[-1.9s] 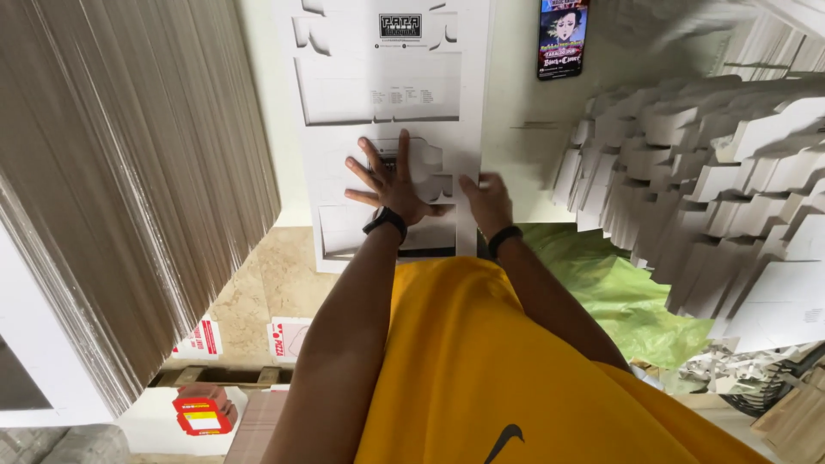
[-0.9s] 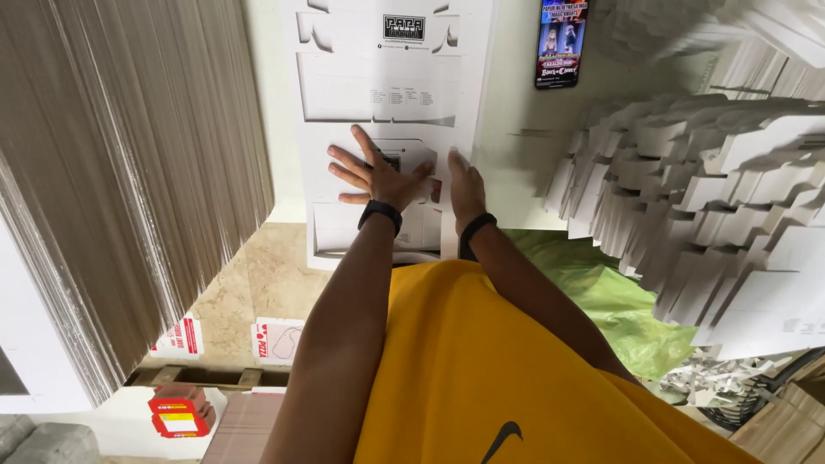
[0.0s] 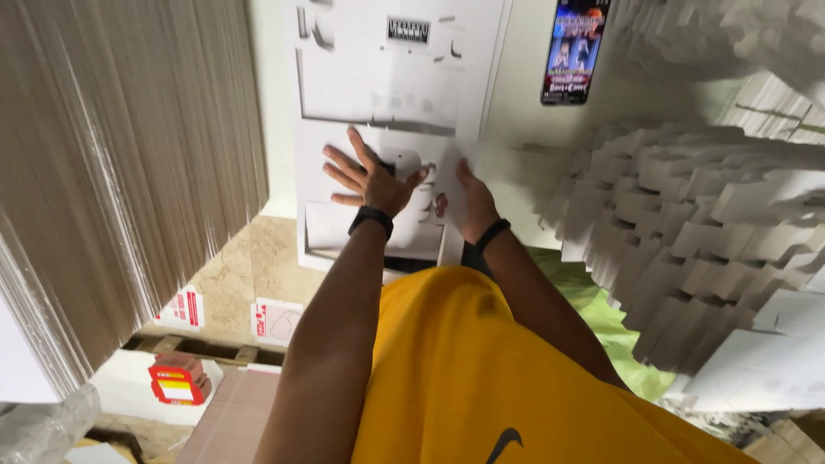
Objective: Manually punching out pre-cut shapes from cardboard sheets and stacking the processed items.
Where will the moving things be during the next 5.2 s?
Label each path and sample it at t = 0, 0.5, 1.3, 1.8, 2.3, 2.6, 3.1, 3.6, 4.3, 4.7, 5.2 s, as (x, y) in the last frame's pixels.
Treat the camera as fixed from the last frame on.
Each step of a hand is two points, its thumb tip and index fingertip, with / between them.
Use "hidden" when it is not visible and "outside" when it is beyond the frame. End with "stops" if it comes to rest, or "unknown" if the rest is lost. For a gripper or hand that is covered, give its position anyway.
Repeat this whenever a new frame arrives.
white die-cut cardboard sheets: (389, 110) (382, 113) (360, 126) (365, 110) (367, 115) (365, 115) (364, 116) (374, 114) (371, 115) (363, 107) (374, 105)
left hand: (422, 173)/(346, 130) (414, 182)/(344, 134) (364, 183)/(351, 149) (300, 152)/(283, 139) (315, 162)/(305, 154) (307, 165)/(301, 154) (306, 169)/(299, 159) (332, 155)/(331, 122) (353, 155)/(339, 139) (341, 158)/(337, 141) (341, 155)/(341, 135)
right hand: (454, 157)/(442, 172) (419, 173)/(425, 174) (386, 207)/(400, 196) (425, 176)/(456, 165) (327, 180)/(336, 199) (318, 180)/(331, 198) (305, 179)/(321, 198) (328, 176)/(332, 194) (338, 166)/(330, 193) (339, 170)/(334, 190) (346, 176)/(344, 195)

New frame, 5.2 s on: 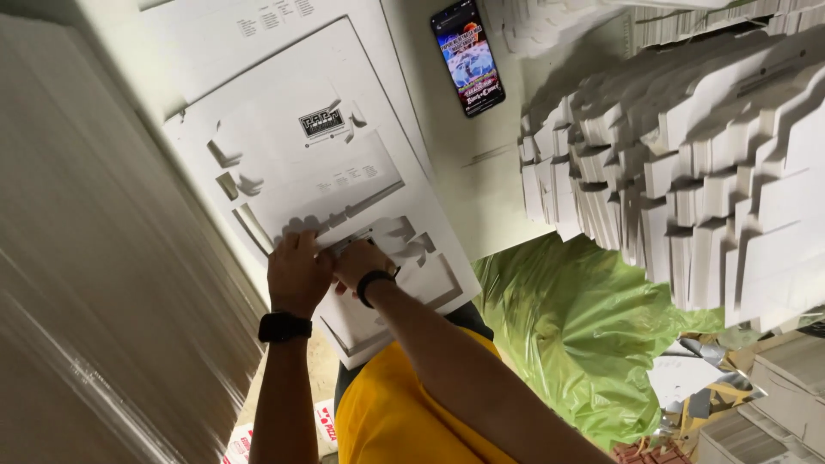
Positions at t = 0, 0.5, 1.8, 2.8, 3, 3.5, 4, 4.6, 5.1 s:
white die-cut cardboard sheets: (330, 197) (328, 205) (330, 207) (325, 215) (328, 213) (331, 211) (327, 213) (334, 204) (336, 204)
left hand: (323, 254)/(315, 236) (311, 285)/(279, 278) (314, 295)/(300, 288) (316, 301)/(303, 296) (316, 302)/(304, 297) (316, 301)/(301, 299) (320, 302)/(303, 305) (329, 302)/(301, 303) (328, 292)/(301, 291)
right hand: (336, 270)/(342, 287) (299, 265)/(327, 280) (304, 280)/(324, 288) (300, 325)/(328, 329) (297, 323)/(325, 329) (305, 321)/(328, 328) (313, 320)/(329, 327) (327, 305)/(337, 324) (348, 343)/(367, 340)

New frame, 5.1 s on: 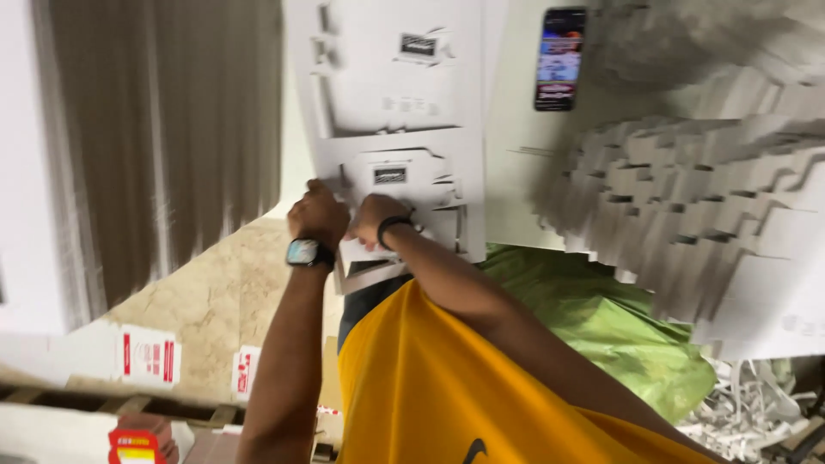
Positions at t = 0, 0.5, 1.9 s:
white die-cut cardboard sheets: (393, 119) (389, 121) (375, 117)
left hand: (337, 203)/(315, 190) (335, 212)/(310, 201) (348, 198)/(332, 199)
right hand: (345, 235)/(362, 243) (361, 235)/(370, 237) (362, 217)/(370, 217)

